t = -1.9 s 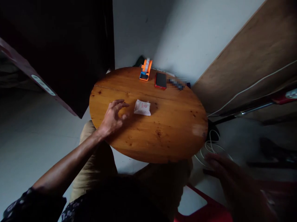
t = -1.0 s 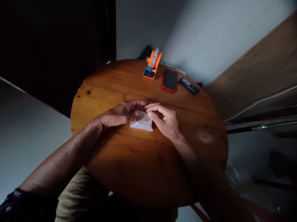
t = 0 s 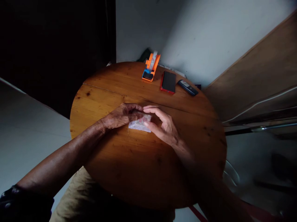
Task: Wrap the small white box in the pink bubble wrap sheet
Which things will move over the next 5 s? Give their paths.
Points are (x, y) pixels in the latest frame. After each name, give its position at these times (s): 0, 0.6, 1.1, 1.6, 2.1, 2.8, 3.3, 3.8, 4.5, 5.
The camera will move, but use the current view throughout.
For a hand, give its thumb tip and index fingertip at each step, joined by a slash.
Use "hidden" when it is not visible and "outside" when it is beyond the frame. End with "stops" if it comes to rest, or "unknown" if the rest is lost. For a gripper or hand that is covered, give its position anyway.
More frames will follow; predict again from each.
pink bubble wrap sheet: (140, 123) (145, 121) (151, 120) (151, 113) (154, 114) (154, 111) (155, 111) (151, 110) (151, 109) (139, 116)
left hand: (146, 116)/(147, 113) (144, 125)/(148, 104) (142, 133)/(154, 110) (144, 129)/(148, 117) (145, 125)/(148, 112) (143, 111)/(142, 107) (149, 119)/(141, 110) unknown
right hand: (144, 120)/(144, 113) (155, 110)/(152, 111) (167, 101)/(166, 104) (156, 110)/(160, 99) (168, 103)/(173, 97) (164, 105)/(163, 111) (162, 106)/(163, 112) (169, 104)/(171, 111) (168, 108)/(166, 113) (167, 108)/(165, 111)

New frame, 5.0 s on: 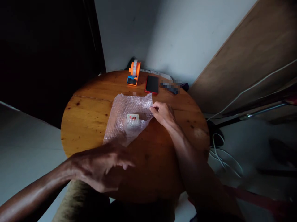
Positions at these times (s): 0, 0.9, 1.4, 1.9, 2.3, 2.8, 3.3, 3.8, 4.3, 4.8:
pink bubble wrap sheet: (128, 118) (135, 124) stops
small white box with red print: (133, 118) (133, 118) (152, 108) (173, 110) (173, 110) (173, 110) (173, 110) (159, 103) (136, 120) (133, 121)
left hand: (122, 176)/(135, 171) (138, 152)/(133, 117) (140, 154)/(134, 117) (139, 155)/(136, 125) (136, 146)/(134, 124) (130, 134)/(127, 113) (128, 136)/(125, 112) stops
right hand: (151, 108)/(150, 110) (150, 108)/(149, 107) (152, 113)/(149, 106) (144, 122)/(139, 108) (143, 135)/(137, 113) (145, 134)/(138, 111) (160, 114)/(159, 98) (154, 109)/(156, 101) (138, 124)/(134, 114) (136, 127)/(133, 117)

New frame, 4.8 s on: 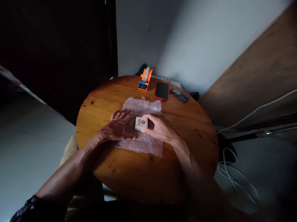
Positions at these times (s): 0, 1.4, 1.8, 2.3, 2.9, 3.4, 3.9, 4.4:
pink bubble wrap sheet: (140, 128) (142, 115) (141, 114) (145, 118) (144, 120) (144, 119) (142, 115) (140, 116)
left hand: (135, 138)/(134, 113) (139, 130)/(137, 126) (141, 124)/(135, 123) (141, 124)/(133, 123) (142, 124)/(137, 119) (143, 125)/(138, 120) (142, 123)/(140, 120) (131, 121)/(132, 113)
right hand: (143, 129)/(141, 120) (152, 121)/(151, 124) (145, 126)/(143, 113) (146, 124)/(147, 126) (146, 124)/(148, 123) (147, 124)/(146, 122) (144, 124)/(140, 126) (140, 128)/(135, 126)

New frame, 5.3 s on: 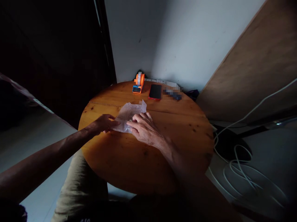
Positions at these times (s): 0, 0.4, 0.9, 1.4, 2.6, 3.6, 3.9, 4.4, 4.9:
pink bubble wrap sheet: (129, 117) (134, 114) (137, 116) (143, 120) (137, 116) (137, 116) (135, 117) stops
right hand: (132, 127)/(129, 127) (132, 127)/(129, 120) (140, 122)/(135, 116) (148, 119)/(149, 119) (145, 126)/(147, 129) (139, 121)/(143, 110) (138, 123)/(144, 111) (137, 133)/(137, 112) (141, 129)/(143, 110)

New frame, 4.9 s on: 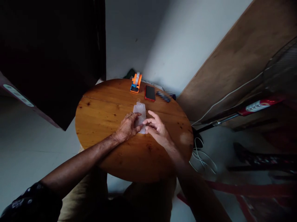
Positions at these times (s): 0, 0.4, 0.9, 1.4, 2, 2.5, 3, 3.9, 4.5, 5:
pink bubble wrap sheet: (140, 117) (140, 115) (140, 116) (143, 114) (141, 129) (139, 121) (139, 119) (137, 120) stops
left hand: (141, 126)/(142, 115) (142, 126)/(144, 120) (141, 126)/(143, 124) (141, 126)/(142, 122) (136, 128)/(141, 122) (140, 125)/(139, 117) (142, 123)/(135, 109) (145, 122)/(137, 116) (141, 117)/(135, 116) (138, 117)/(135, 115)
right hand: (147, 127)/(147, 110) (146, 125)/(143, 111) (144, 115)/(146, 110) (142, 114)/(141, 113) (142, 134)/(139, 126) (141, 122)/(139, 123) (139, 114)/(141, 118) (139, 114)/(137, 115) (140, 114)/(137, 117) (141, 116)/(138, 117)

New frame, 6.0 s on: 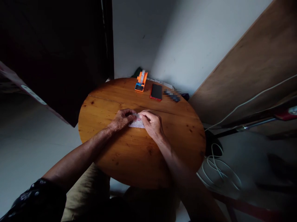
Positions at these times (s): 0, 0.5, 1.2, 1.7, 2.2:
left hand: (136, 117)/(136, 115) (135, 116)/(136, 115) (136, 116)/(135, 115) (136, 115)/(134, 112) (130, 111)/(129, 109)
right hand: (141, 114)/(137, 116) (141, 118)/(136, 119) (145, 117)/(140, 116) (149, 114)/(145, 112) (146, 117)/(145, 106)

